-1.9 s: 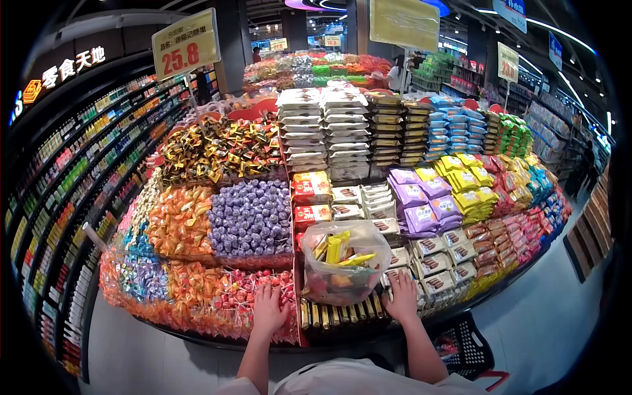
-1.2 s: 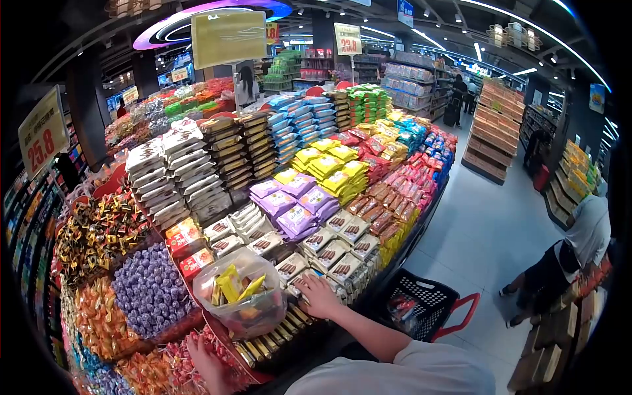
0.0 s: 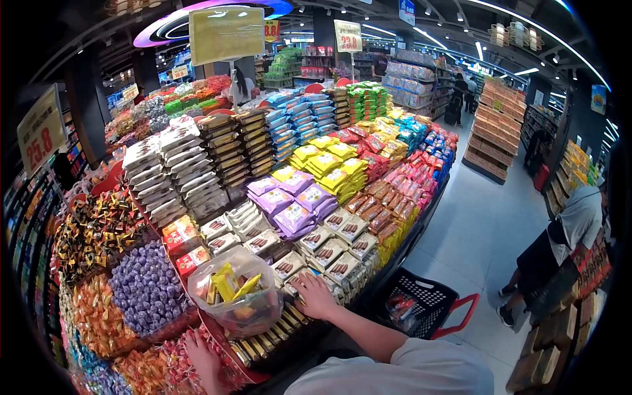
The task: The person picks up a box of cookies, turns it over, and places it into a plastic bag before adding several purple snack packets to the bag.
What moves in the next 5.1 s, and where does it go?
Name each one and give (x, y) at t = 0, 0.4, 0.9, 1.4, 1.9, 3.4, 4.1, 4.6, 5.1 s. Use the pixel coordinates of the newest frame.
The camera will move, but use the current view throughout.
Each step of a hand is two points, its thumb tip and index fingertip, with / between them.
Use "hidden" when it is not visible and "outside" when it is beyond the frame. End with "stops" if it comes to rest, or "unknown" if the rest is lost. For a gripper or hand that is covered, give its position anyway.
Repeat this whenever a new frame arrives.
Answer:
left hand: (208, 347)/(195, 331) (208, 345)/(195, 331) (160, 287)/(143, 272) (163, 278)/(146, 266) (161, 276)/(146, 258) stops

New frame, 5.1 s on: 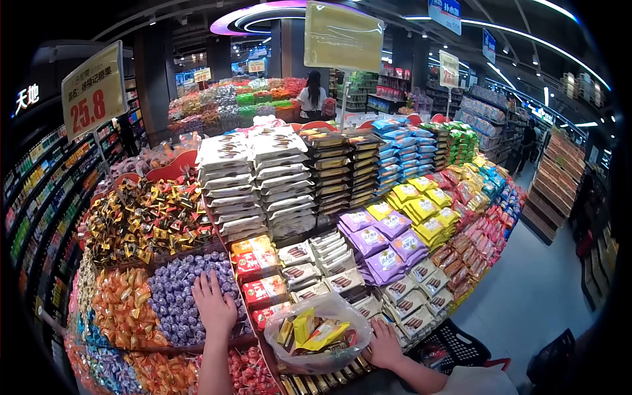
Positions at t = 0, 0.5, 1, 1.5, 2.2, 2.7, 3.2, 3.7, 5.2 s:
right hand: (362, 348)/(365, 326) (362, 347)/(366, 323) (362, 348)/(364, 324) (361, 347)/(364, 324) (361, 347)/(364, 325) (364, 347)/(365, 326) (388, 348)/(386, 333) (470, 279)/(470, 272) (468, 286)/(472, 276)

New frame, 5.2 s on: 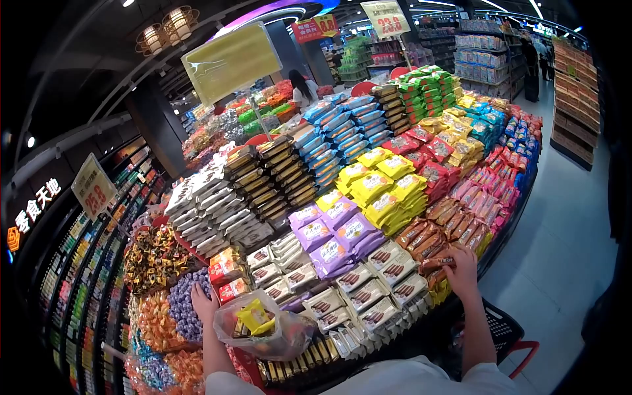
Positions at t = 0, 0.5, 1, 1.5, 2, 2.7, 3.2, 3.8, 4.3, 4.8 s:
brown wrapped snack bar: (436, 264) (452, 280) (407, 318) (398, 283) (412, 273) (453, 284) (451, 294) (409, 282) (331, 290) (319, 300)
left hand: (210, 291)/(195, 282) (211, 292)/(196, 283) (211, 292)/(195, 283) (211, 292)/(195, 282) (209, 291)/(195, 282) (208, 290)/(195, 282) (208, 288)/(196, 282) (260, 390)/(259, 384) outside outside
right hand: (445, 268)/(447, 256) (457, 285)/(457, 280) (409, 331)/(414, 323) (410, 280)/(400, 280) (413, 276)/(405, 272) (453, 276)/(448, 277) (456, 281)/(451, 275) (412, 286)/(405, 281) (331, 302)/(336, 285) (318, 309)/(326, 294)

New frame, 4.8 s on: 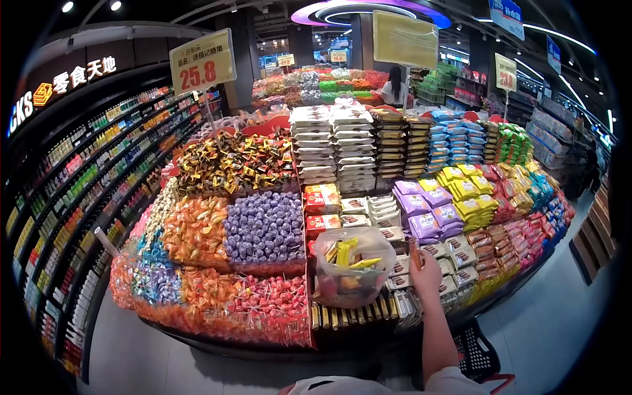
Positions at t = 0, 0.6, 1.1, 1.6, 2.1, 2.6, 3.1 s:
brown wrapped snack bar: (416, 255) (463, 272) (494, 247) (487, 260) (485, 247) stops
left hand: (301, 385)/(303, 382) (312, 377)/(313, 374) (338, 364)/(336, 362) (341, 379)/(338, 376) (327, 388)/(317, 383) outside/(316, 386) (319, 392)/(318, 383)
right hand: (412, 262)/(421, 252) (459, 278)/(467, 271) (498, 252)/(500, 243) (498, 263)/(497, 253) (483, 257)/(485, 242) (448, 251)/(447, 239) (412, 248)/(408, 240)

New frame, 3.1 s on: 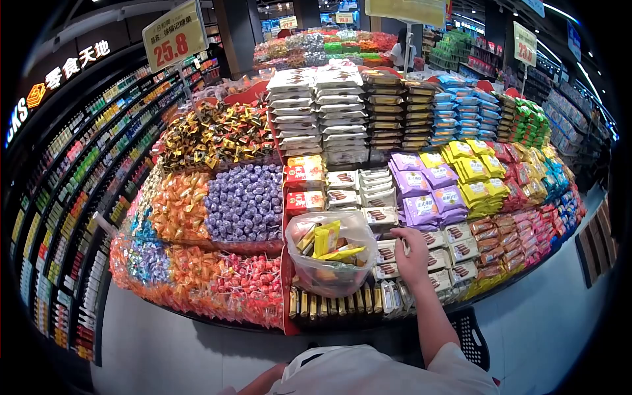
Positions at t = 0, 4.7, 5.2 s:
left hand: (302, 374)/(303, 363) (264, 355)/(269, 349) (260, 360)/(265, 354)

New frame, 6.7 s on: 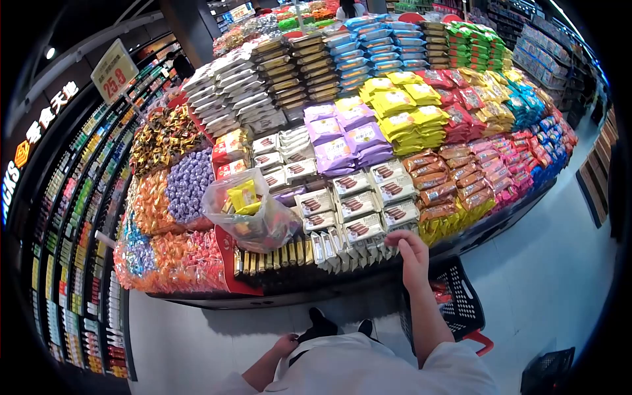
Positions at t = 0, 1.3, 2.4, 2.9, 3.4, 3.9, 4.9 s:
left hand: (298, 341)/(298, 335) (271, 329)/(273, 324) (272, 339)/(273, 338) (270, 318)/(272, 317) (252, 324)/(255, 324) (259, 311)/(260, 308) unknown

